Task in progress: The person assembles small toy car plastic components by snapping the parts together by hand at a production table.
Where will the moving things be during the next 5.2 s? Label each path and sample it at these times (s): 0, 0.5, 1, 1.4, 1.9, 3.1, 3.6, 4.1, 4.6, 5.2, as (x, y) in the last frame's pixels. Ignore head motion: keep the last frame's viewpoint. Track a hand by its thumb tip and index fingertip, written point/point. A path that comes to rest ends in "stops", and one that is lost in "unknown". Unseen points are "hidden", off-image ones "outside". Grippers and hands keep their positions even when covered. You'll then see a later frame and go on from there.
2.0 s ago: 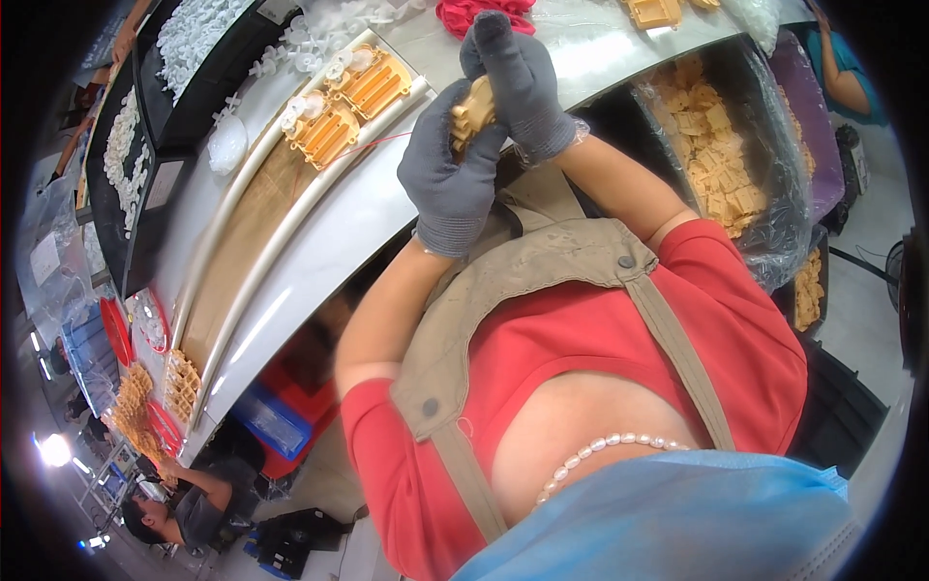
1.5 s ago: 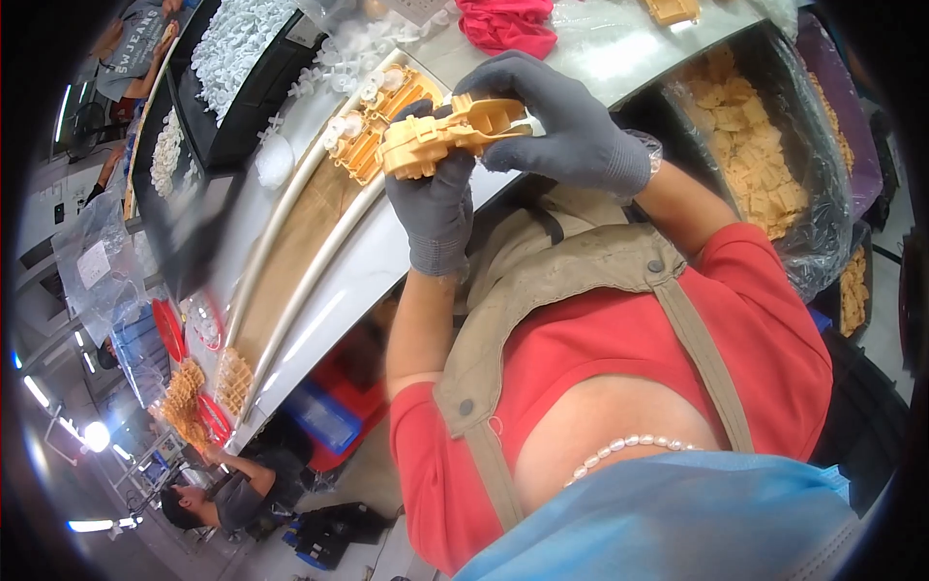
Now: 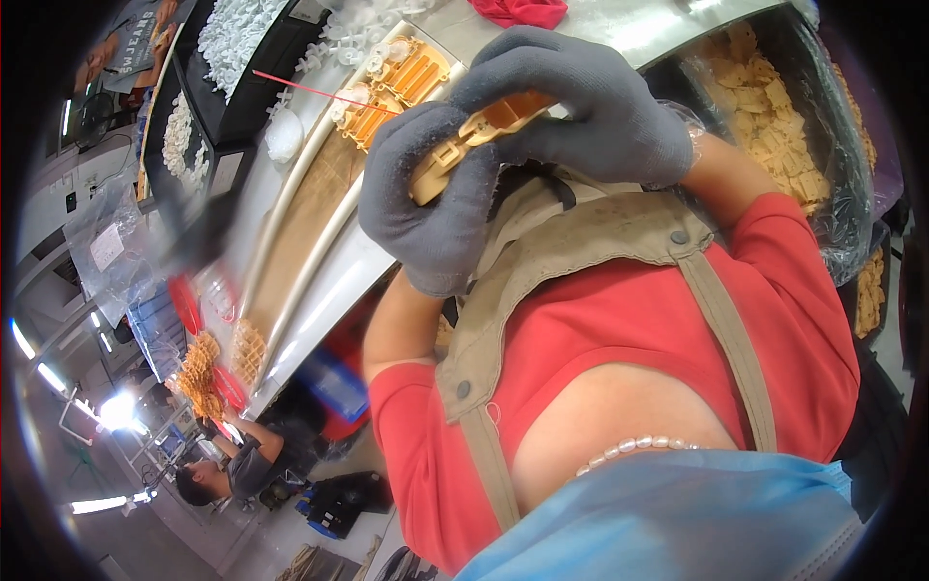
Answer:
orange plastic gearbox assembly: (472, 134) (447, 127) (469, 92) (476, 81) (446, 54) hidden hidden hidden hidden hidden
orange housing with white gears: (363, 118) (363, 118) (363, 118) (363, 118) (363, 118) (363, 118) (363, 118) (390, 86) (364, 117) (422, 135)
orange plastic gearbox cover: hidden hidden hidden hidden hidden hidden hidden hidden (779, 65) (468, 108)
left hand: (484, 152)/(447, 118) (511, 157)/(415, 93) (530, 112)/(404, 84) (514, 93)/(416, 65) (477, 85)/(371, 43) (353, 147)/(312, 148) (354, 122)/(319, 111) (383, 92)/(373, 76) (358, 127)/(352, 101) (379, 115)/(424, 78)
right hand: (499, 149)/(465, 100) (489, 107)/(471, 26) (500, 5)/(476, 30) outside/(466, 8) outside unknown

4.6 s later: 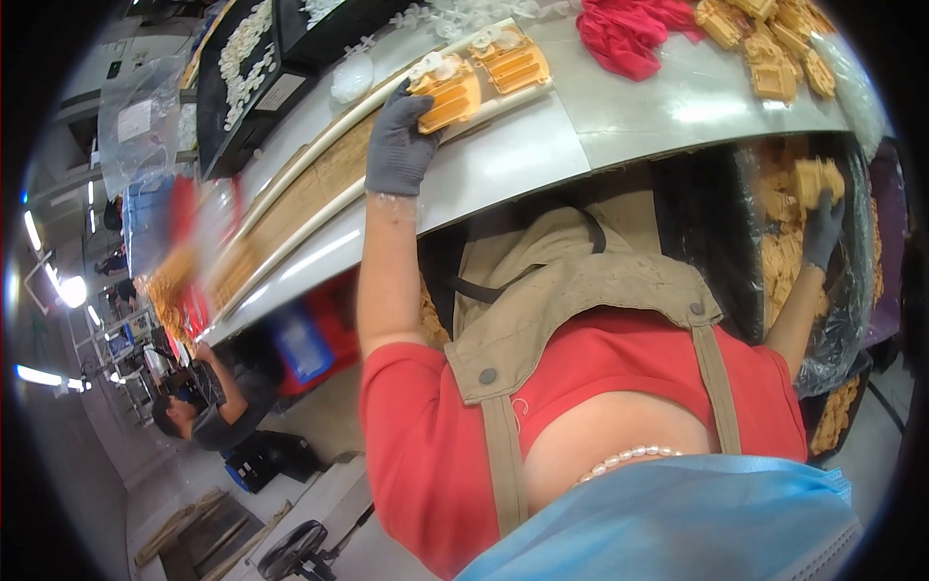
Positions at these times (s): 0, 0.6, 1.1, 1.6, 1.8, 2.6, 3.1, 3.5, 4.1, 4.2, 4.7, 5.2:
orange housing with white gears: (444, 92) (504, 128) (516, 125) (566, 127) (579, 124) (558, 88) (588, 86) (599, 91) (593, 108) (593, 88) outside hidden
orange plastic gearbox cover: (819, 183) (542, 122) (531, 118) (579, 124) (593, 118) (560, 83) (562, 103) (566, 108) (567, 131) (563, 112) outside hidden
left hand: (428, 100)/(429, 74) (460, 95)/(511, 79) (521, 111)/(507, 81) (593, 150)/(558, 93) (602, 148)/(571, 87) (542, 99)/(510, 47) (549, 111)/(529, 64) (577, 125)/(530, 63) (599, 127)/(568, 79) (594, 109)/(554, 59) (569, 84)/outside (459, 83)/(416, 62)
right hand: (824, 189)/(826, 178) (569, 106)/(561, 81) (561, 107)/(572, 90) (607, 55)/(584, 78) (639, 31)/(600, 78) (665, 9)/(620, 13) (564, 118)/(576, 64) (576, 102)/(582, 67) (601, 63)/(585, 61) (599, 57)/(586, 42) outside unknown

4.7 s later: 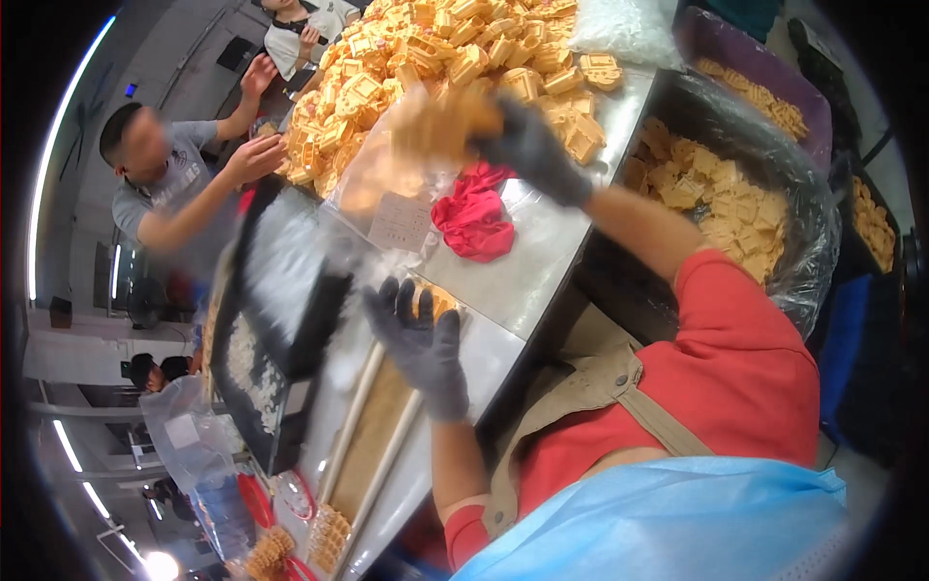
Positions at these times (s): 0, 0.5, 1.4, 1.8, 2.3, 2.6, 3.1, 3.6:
orange housing with white gears: (433, 302) (433, 302) (424, 294) (404, 317) (429, 326) (459, 321) (459, 336) (466, 319)
orange plastic gearbox cover: hidden hidden hidden hidden (659, 159) (551, 217) (469, 315) (473, 305)
left hand: (446, 312)/(367, 292) (405, 339)/(372, 338) (415, 305)/(394, 291) (398, 332)/(398, 312) (425, 342)/(425, 313) (447, 333)/(450, 298) (431, 330)/(444, 297) (487, 316)/(450, 292)

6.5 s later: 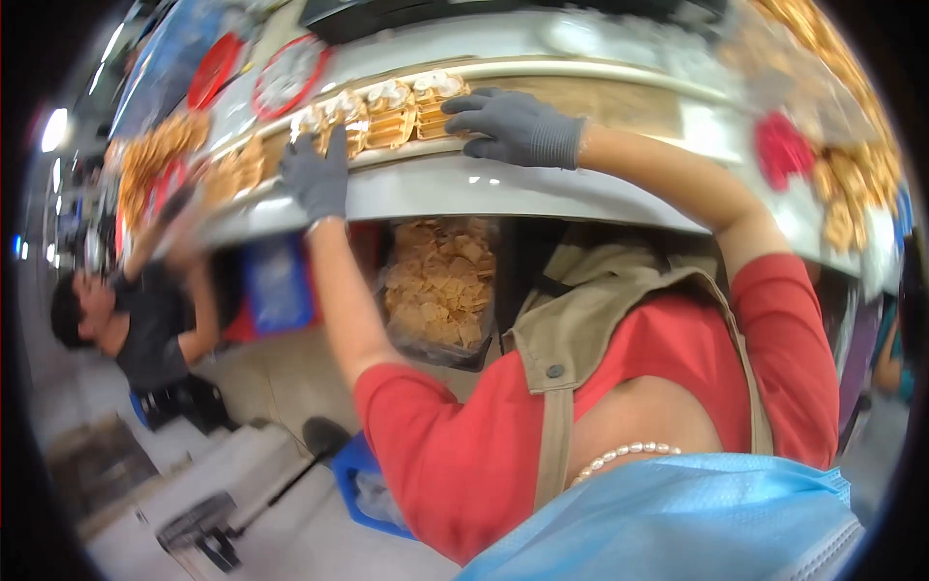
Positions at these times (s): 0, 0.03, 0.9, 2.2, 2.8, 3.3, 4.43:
orange housing with white gears: (311, 132) (312, 131) (355, 126) (392, 91) (607, 162) (624, 187) (669, 194)
orange housing with white gears: (347, 123) (352, 122) (398, 116) (517, 110) stops
orange housing with white gears: (388, 116) (396, 114) (442, 100) (568, 105) stops
orange housing with white gears: (437, 107) (445, 107) (527, 94) (671, 113) stops
orange plastic gearbox cover: hidden hidden hidden hidden (828, 304) (652, 196) (677, 200)
left hand: (341, 132)/(310, 137) (348, 134)/(316, 137) (344, 131)/(334, 124) (371, 104)/(400, 90) (585, 182)/(593, 163) (578, 137)/(629, 138) (677, 226)/(671, 158)
right hand: (465, 147)/(450, 129) (477, 148)/(464, 129) (555, 154)/(560, 135) (750, 325)/(753, 329) (827, 331)/(821, 318) (685, 230)/(669, 224) (717, 157)/(693, 133)

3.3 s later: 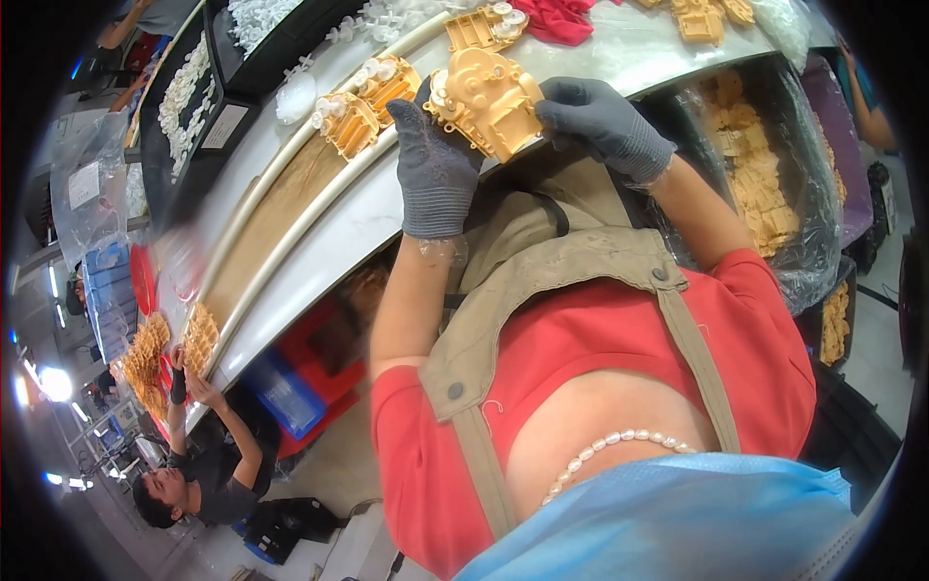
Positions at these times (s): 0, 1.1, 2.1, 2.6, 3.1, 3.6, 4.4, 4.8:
orange housing with white gears: (462, 112) (484, 90) hidden hidden hidden hidden hidden hidden
orange housing with white gears: (345, 123) (345, 123) (345, 123) (345, 123) (362, 109) (345, 116) (464, 99) (481, 106)
orange plastic gearbox cover: hidden hidden hidden hidden hidden hidden (733, 70) (534, 72)
left hand: (386, 105)/(446, 73) (515, 109)/(471, 62) (335, 109)/(291, 97) (333, 143)/(290, 135) (343, 128)/(324, 109) (302, 141)/(326, 120) (410, 113)/(419, 92) (396, 93)/(443, 66)
right hand: (535, 107)/(529, 113) (487, 30)/(474, 29) unknown

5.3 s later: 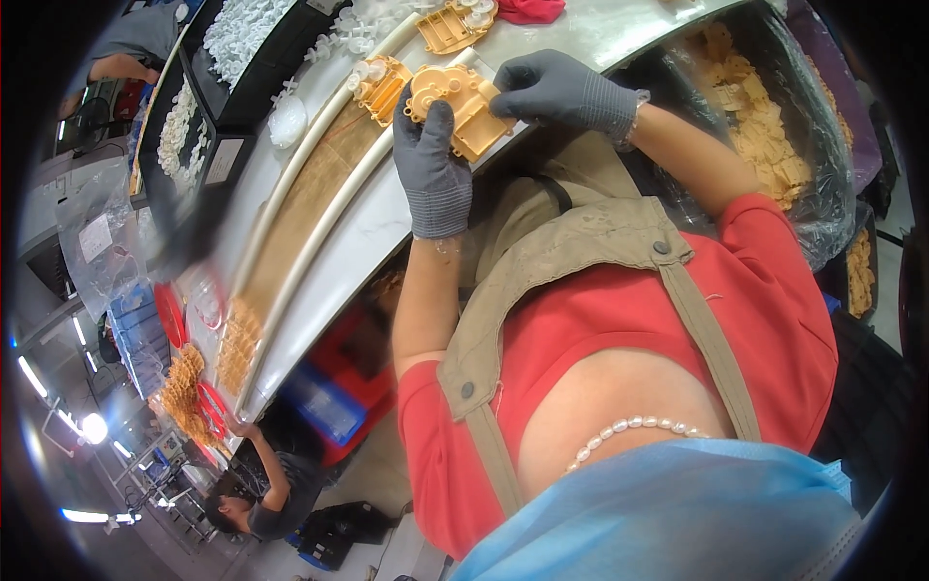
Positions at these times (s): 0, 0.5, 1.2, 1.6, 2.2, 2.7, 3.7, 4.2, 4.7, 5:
orange housing with white gears: (449, 118) (451, 110) (456, 88) (476, 79) (438, 101) (408, 89) (420, 33) hidden hidden hidden
orange plastic gearbox cover: (460, 107) (459, 105) (463, 87) (479, 79) (445, 95) (419, 83) (414, 41) hidden hidden hidden
left hand: (433, 102)/(427, 79) (430, 97)/(419, 76) (465, 87)/(416, 63) (505, 99)/(456, 61) (468, 105)/(415, 69) (438, 93)/(378, 64) (453, 52)/(398, 29) (253, 77)/(226, 77) (408, 64)/(364, 69) (373, 92)/(329, 90)
right hand: (496, 106)/(503, 103) (495, 99)/(496, 99) (485, 36)/(468, 27) outside/(477, 33) (438, 14)/(445, 47) outside/(458, 21) (436, 63)/(426, 9) unknown

